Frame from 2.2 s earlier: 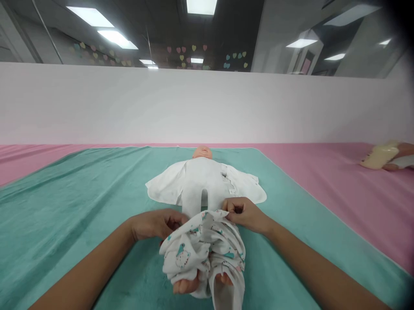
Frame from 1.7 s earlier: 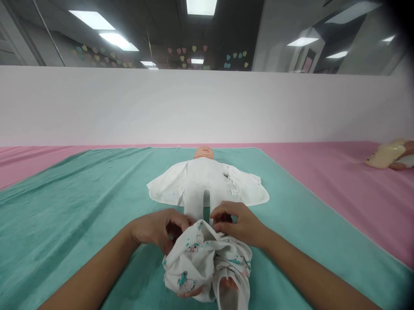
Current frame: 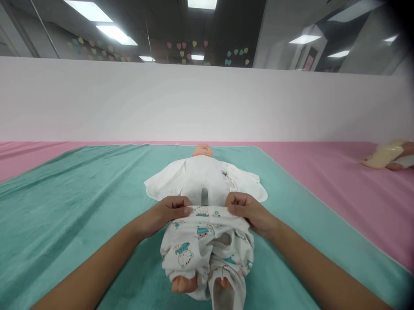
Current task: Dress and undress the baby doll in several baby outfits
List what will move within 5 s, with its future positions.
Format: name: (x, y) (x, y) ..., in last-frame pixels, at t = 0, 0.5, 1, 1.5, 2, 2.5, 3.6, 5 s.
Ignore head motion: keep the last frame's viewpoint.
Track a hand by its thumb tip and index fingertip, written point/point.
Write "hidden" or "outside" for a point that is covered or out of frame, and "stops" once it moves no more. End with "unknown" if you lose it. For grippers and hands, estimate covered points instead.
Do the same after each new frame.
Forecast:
white printed baby pants: (207, 241) (206, 232) (204, 229) (206, 208) (206, 209) (200, 199) (205, 199) (203, 204)
baby doll: (204, 187) (204, 187) (204, 187) (204, 187) (204, 187) (204, 187) (205, 174) (202, 177)
left hand: (192, 209)/(187, 218) (179, 212)/(179, 207) (181, 202)/(184, 198) (189, 181)/(186, 180) (187, 177)/(186, 179) (191, 165)/(186, 168) (201, 162)/(192, 172) (188, 179)/(186, 179)
right hand: (226, 209)/(229, 212) (231, 202)/(235, 201) (224, 201)/(217, 179) (223, 172)/(221, 173) (221, 173)/(214, 166) (215, 161)/(216, 167) (228, 157)/(220, 164) (218, 173)/(213, 173)

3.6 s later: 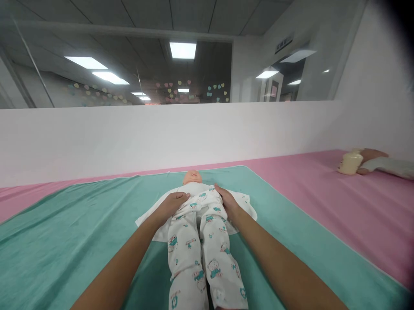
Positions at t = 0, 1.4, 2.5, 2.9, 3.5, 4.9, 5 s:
white printed baby pants: (199, 234) (198, 239) (200, 240) stops
left hand: (192, 196)/(184, 206) (181, 212)/(180, 212) (187, 212)/(185, 215) unknown
right hand: (217, 185)/(211, 193) (210, 202)/(206, 202) unknown

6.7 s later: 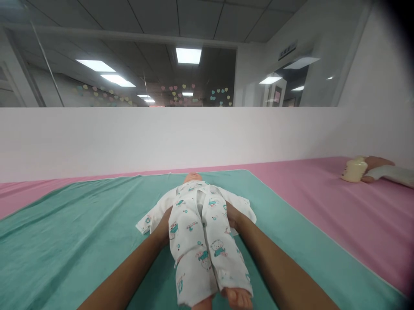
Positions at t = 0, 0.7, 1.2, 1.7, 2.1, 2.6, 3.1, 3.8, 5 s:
white printed baby pants: (201, 231) (201, 232) (200, 232) (201, 230) (201, 230) (202, 228) (201, 227) (200, 227) (205, 251)
baby doll: (199, 199) (196, 201) (199, 203) (198, 202) (198, 203) (198, 202) (198, 203) (196, 204) (199, 214)
left hand: (186, 207)/(190, 205) (186, 211)/(188, 206) (187, 209)/(190, 205) (187, 209)/(190, 207) (185, 208)/(188, 210) (186, 200)/(195, 199) (187, 202)/(192, 201) (184, 199)/(195, 199) outside/(194, 293)

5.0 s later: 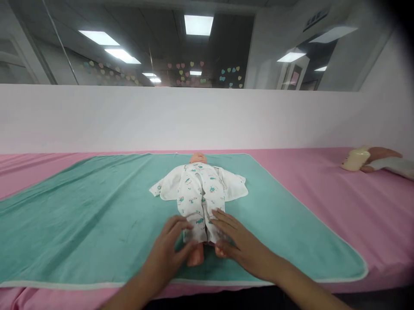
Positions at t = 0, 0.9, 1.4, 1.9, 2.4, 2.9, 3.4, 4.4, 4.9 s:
white printed baby pants: (202, 203) (203, 203) (203, 208) (206, 213) (203, 210) (201, 203) (201, 201) stops
left hand: (192, 235)/(193, 226) (185, 248)/(192, 245) (192, 270)/(201, 268) (206, 213)/(206, 202) (185, 189)/(188, 186) (190, 166)/(190, 169) (185, 165)/(184, 167) (193, 197)/(199, 191) (192, 195)/(195, 191)
right hand: (219, 243)/(210, 220) (237, 246)/(235, 246) (229, 255)/(230, 260) (219, 195)/(220, 195) (216, 200)/(222, 206) (208, 166)/(207, 168) (210, 163)/(211, 166) (208, 205)/(204, 196) unknown

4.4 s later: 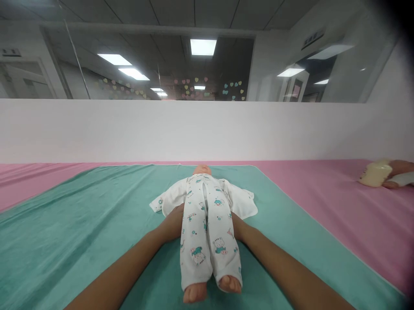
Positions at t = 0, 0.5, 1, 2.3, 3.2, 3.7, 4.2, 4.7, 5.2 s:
white printed baby pants: (207, 224) (208, 222) (209, 224) (212, 249) stops
left hand: (198, 218)/(204, 209) (196, 215)/(199, 209) (185, 221)/(185, 228) (177, 191)/(173, 193) (198, 196)/(203, 188) (206, 223)/(197, 220) (210, 213)/(202, 218) (201, 195)/(206, 193) (206, 204)/(215, 196)

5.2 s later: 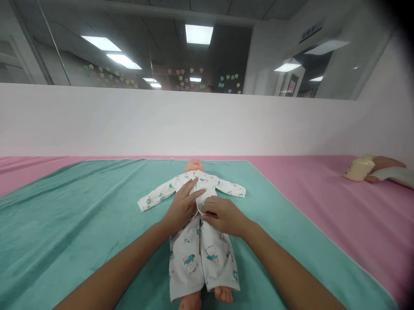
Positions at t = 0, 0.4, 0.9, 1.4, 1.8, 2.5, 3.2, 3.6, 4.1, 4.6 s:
white printed baby pants: (201, 245) (201, 245) (201, 245) (201, 245) (201, 245) (201, 245) (201, 245) (201, 245) (197, 248) (198, 253)
white printed long-sleeved baby shirt: (197, 188) (195, 187) (195, 188) (195, 190) (197, 194) (197, 193) (196, 194) (196, 198) stops
left hand: (195, 200)/(205, 192) (196, 200)/(202, 202) (196, 200)/(202, 202) (189, 197)/(194, 201) (138, 191)/(135, 194) (138, 193)/(134, 185) (139, 200)/(141, 192) (187, 309)/(192, 265) (180, 293)/(185, 292) outside/(183, 308)
right hand: (206, 216)/(212, 218) (223, 213)/(222, 210) (228, 220)/(235, 220) (238, 193)/(239, 198) (243, 186)/(247, 193) (248, 184)/(249, 185) (248, 188)/(250, 187) (221, 276)/(226, 264) (221, 290)/(232, 295) outside

